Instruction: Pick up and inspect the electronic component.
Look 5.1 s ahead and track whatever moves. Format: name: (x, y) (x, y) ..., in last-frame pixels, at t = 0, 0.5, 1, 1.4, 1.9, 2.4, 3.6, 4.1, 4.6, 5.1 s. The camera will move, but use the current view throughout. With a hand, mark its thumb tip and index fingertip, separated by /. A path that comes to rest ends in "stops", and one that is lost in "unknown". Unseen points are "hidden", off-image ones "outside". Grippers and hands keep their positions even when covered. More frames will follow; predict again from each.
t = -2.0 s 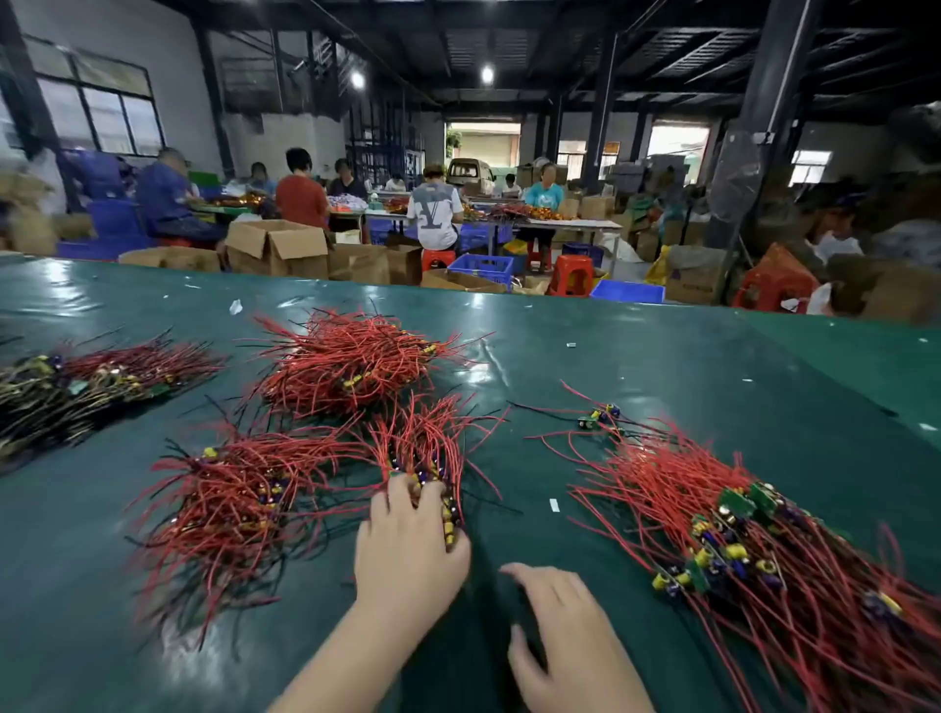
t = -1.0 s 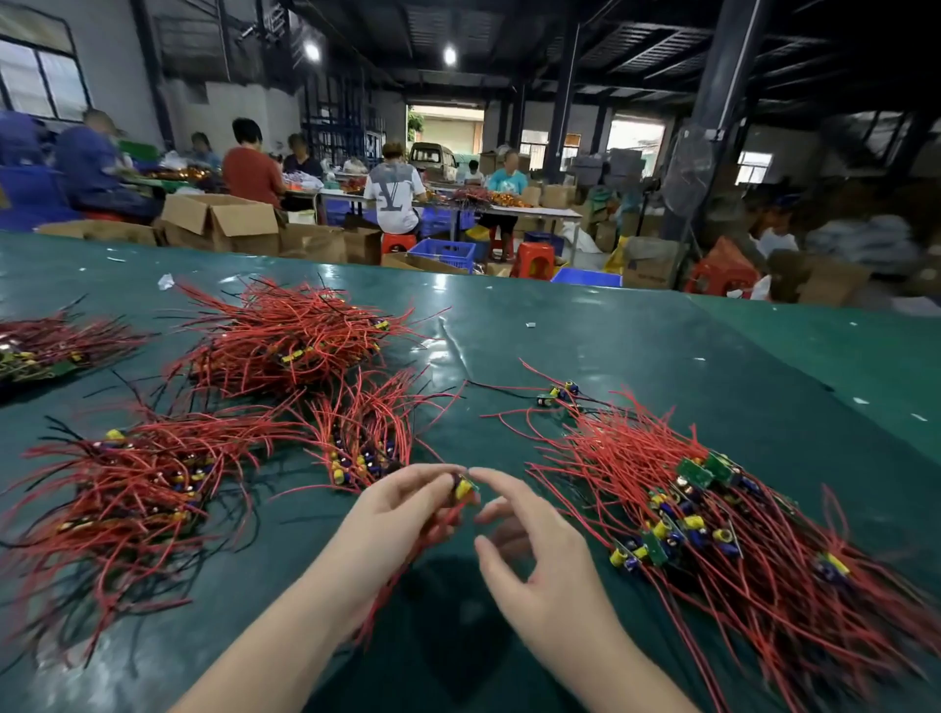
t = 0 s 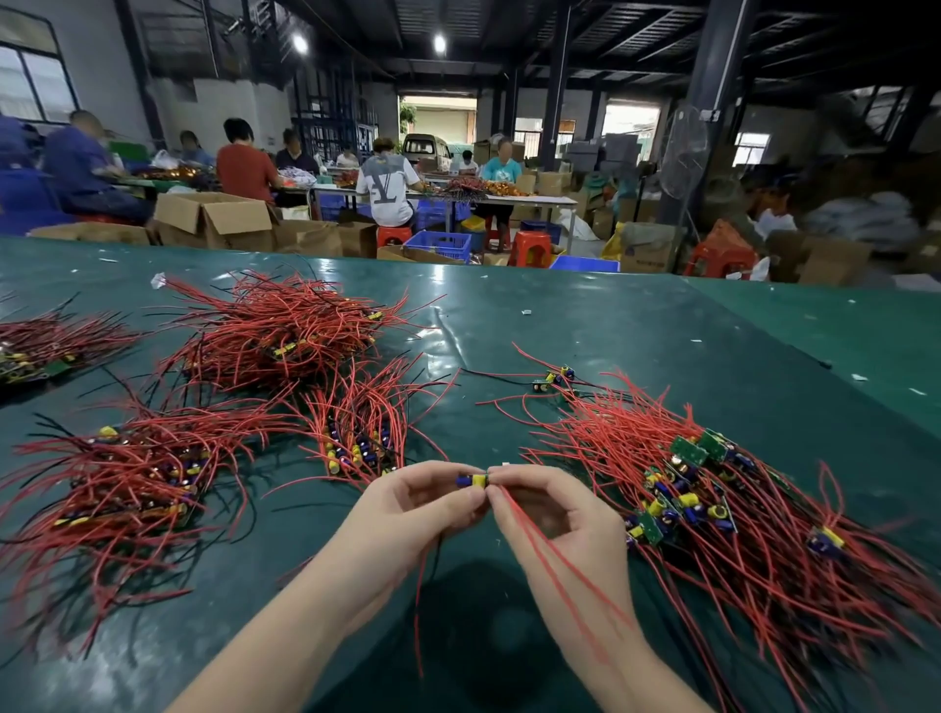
small circuit board with red and black wires: (472, 481) (469, 482) (476, 484) (464, 477) (464, 478) (458, 471) (447, 468) (455, 465) (464, 468) (453, 463)
left hand: (480, 494)/(493, 475) (488, 506)/(483, 473) (477, 502)/(490, 478) (467, 491)/(482, 470) (469, 495)/(480, 473) (471, 490)/(471, 466) (452, 483)/(460, 466) (449, 481)/(462, 454) (458, 483)/(462, 456) (448, 478)/(452, 455)
right hand: (488, 492)/(486, 476) (519, 471)/(493, 469) (519, 477)/(508, 462) (518, 487)/(514, 471) (522, 488)/(518, 467) (538, 468)/(525, 455) (582, 452)/(575, 443) (615, 418)/(592, 418) (529, 471)/(513, 465) (566, 456)/(557, 452)

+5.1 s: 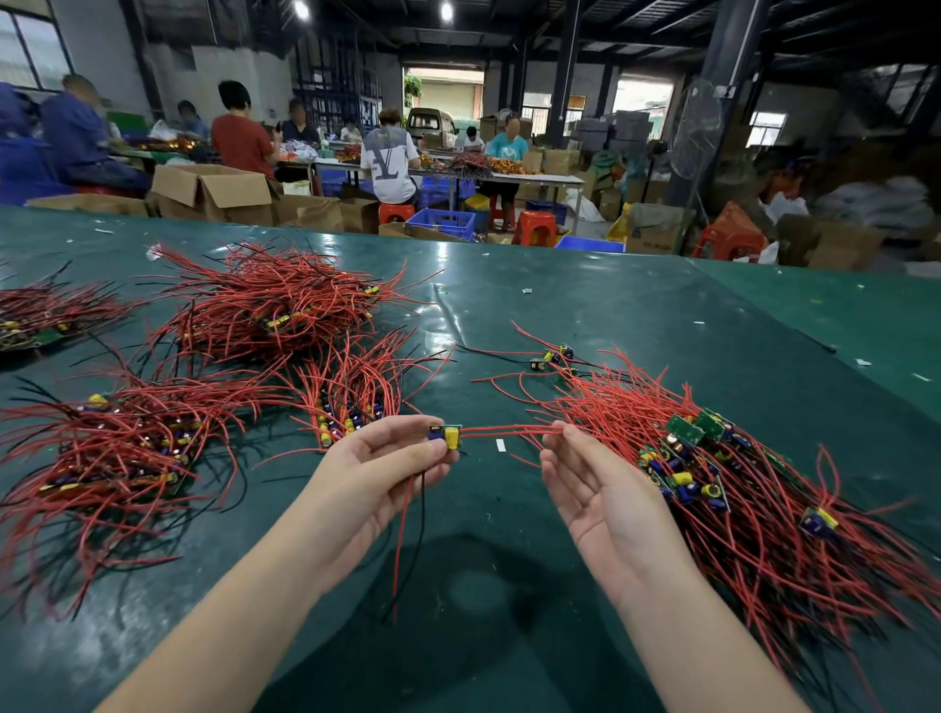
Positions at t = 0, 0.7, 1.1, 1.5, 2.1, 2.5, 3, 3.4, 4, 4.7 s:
right hand: (559, 432)/(550, 428) (576, 426)/(566, 431) (598, 417)/(584, 412) (608, 413)/(595, 405) (607, 403)/(587, 402) (560, 430)/(554, 419) (569, 422)/(562, 406) (566, 420)/(546, 418) (550, 427)/(534, 435) (586, 410)/(563, 413)

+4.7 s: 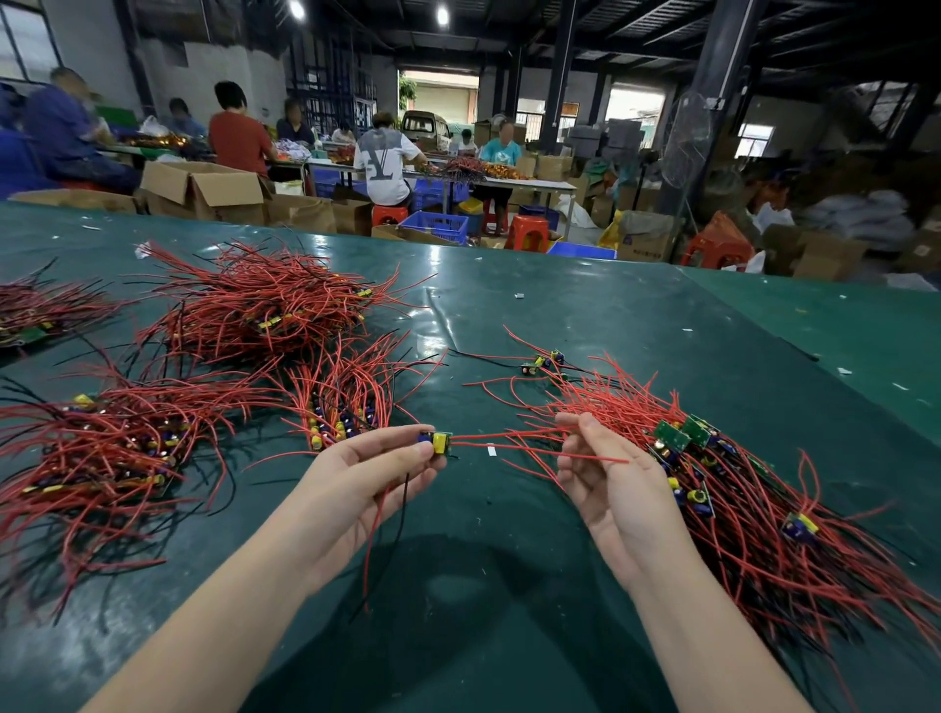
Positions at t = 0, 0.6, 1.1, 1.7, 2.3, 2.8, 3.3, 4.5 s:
small circuit board with red and black wires: (434, 442) (435, 434) (476, 455) (477, 478) (471, 481) (511, 432) (478, 452) (480, 459)
left hand: (424, 454)/(435, 434) (430, 451)/(437, 432) (461, 476)/(457, 442) (454, 479)/(465, 487) (449, 474)/(452, 485) (423, 455)/(459, 409) (437, 448)/(466, 432) (424, 434)/(448, 428)
right hand: (575, 415)/(552, 418) (531, 438)/(504, 425) (489, 464)/(484, 456) (475, 490)/(482, 463) (481, 493)/(462, 467) (518, 450)/(499, 433) (484, 471)/(477, 446) (483, 478)/(482, 457)

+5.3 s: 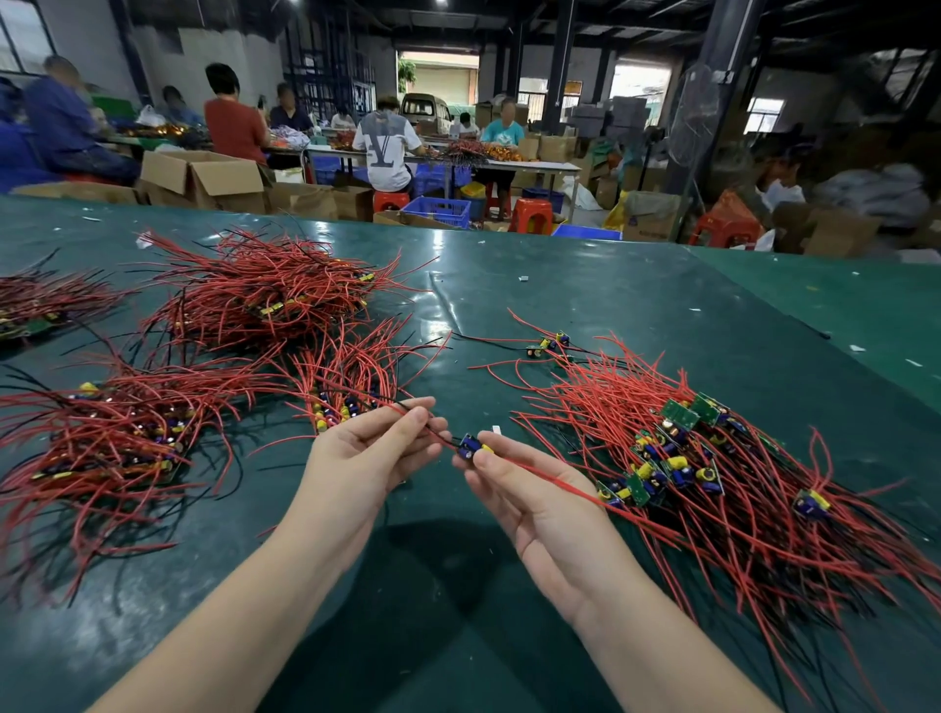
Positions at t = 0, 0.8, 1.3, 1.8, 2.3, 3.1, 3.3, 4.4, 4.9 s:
small circuit board with red and black wires: (469, 447) (475, 450) (482, 456) (481, 459) (475, 461) (481, 442) (482, 443) (475, 437) (468, 426)
left hand: (419, 415)/(434, 404) (389, 387)/(420, 390) (394, 396)/(415, 391) (384, 394)/(406, 395) (360, 386)/(385, 382) (347, 386)/(370, 388) (347, 394)/(369, 392) (443, 429)/(454, 419) (428, 417)/(439, 406)
right hand: (476, 469)/(470, 445) (476, 468)/(474, 448) (485, 469)/(482, 453) (477, 471)/(480, 458) (475, 474)/(475, 458) (490, 458)/(489, 434) (492, 460)/(488, 436) (487, 457)/(489, 430) (506, 431)/(486, 423)

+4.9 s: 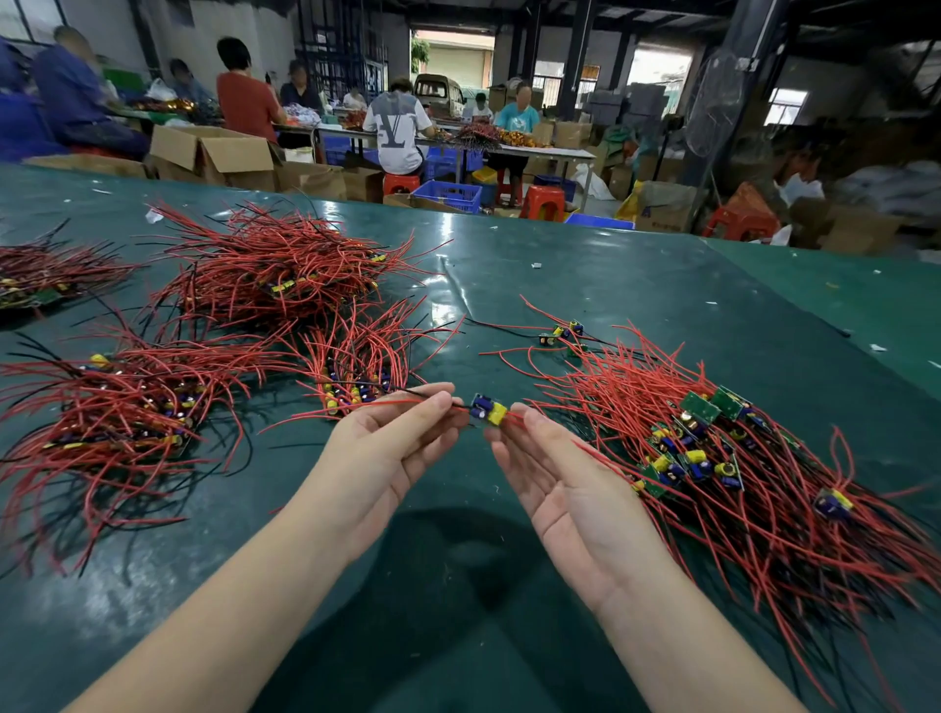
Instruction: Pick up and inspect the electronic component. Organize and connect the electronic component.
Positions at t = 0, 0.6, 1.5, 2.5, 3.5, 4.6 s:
small circuit board with red and black wires: (488, 410) (468, 387) (727, 340) (666, 439) (668, 447) (668, 447)
small circuit board with red and black wires: hidden hidden hidden hidden (489, 446) (500, 468)
strip of joined circuit boards with red wires: (400, 447) (400, 447) (400, 447) (391, 438) (479, 440) (485, 441)
left hand: (443, 401)/(455, 389) (422, 386)/(427, 371) (491, 484)/(513, 460) (377, 409)/(384, 408) (453, 409)/(480, 437) (438, 377)/(464, 357)
right hand: (524, 418)/(503, 409) (538, 408)/(520, 400) (719, 346)/(710, 325) (664, 443)/(664, 418) (500, 433)/(479, 472) (493, 469)/(503, 453)

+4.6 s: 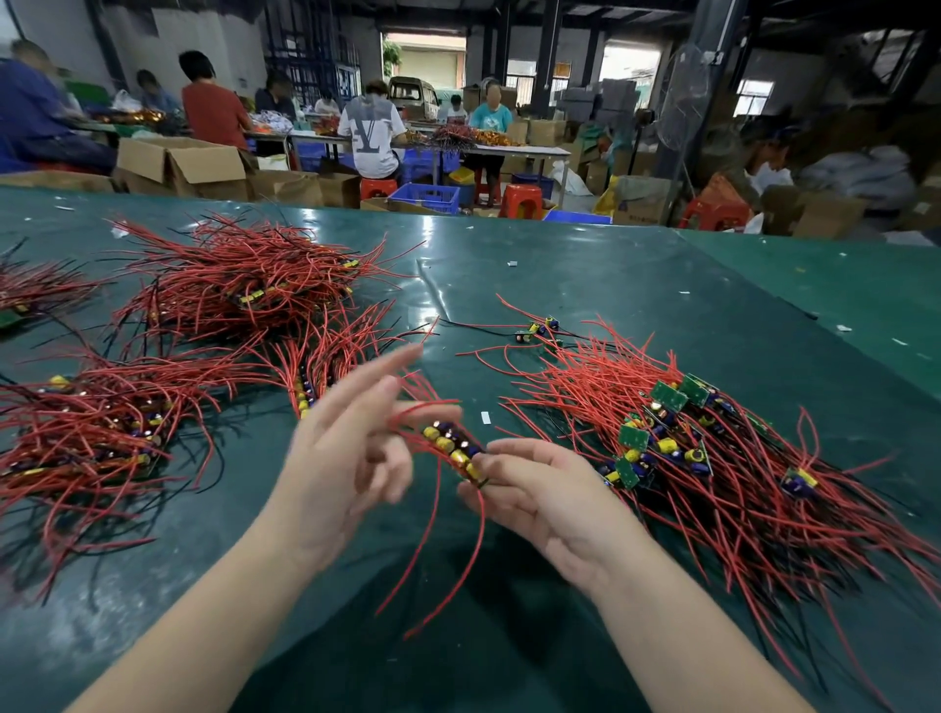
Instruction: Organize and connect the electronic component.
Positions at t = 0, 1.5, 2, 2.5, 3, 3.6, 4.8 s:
small circuit board with red and black wires: (472, 466) (473, 453) (479, 452) (518, 427) (553, 409) (499, 422) (461, 442)
strip of joined circuit boards with red wires: (447, 440) (425, 448) (374, 449) (333, 449) (390, 532) stops
right hand: (465, 468)/(475, 452) (465, 461)/(464, 454) (481, 453)/(461, 445) (517, 422)/(511, 410) (545, 398)/(538, 393) (501, 416)/(490, 398) (464, 451)/(476, 430)

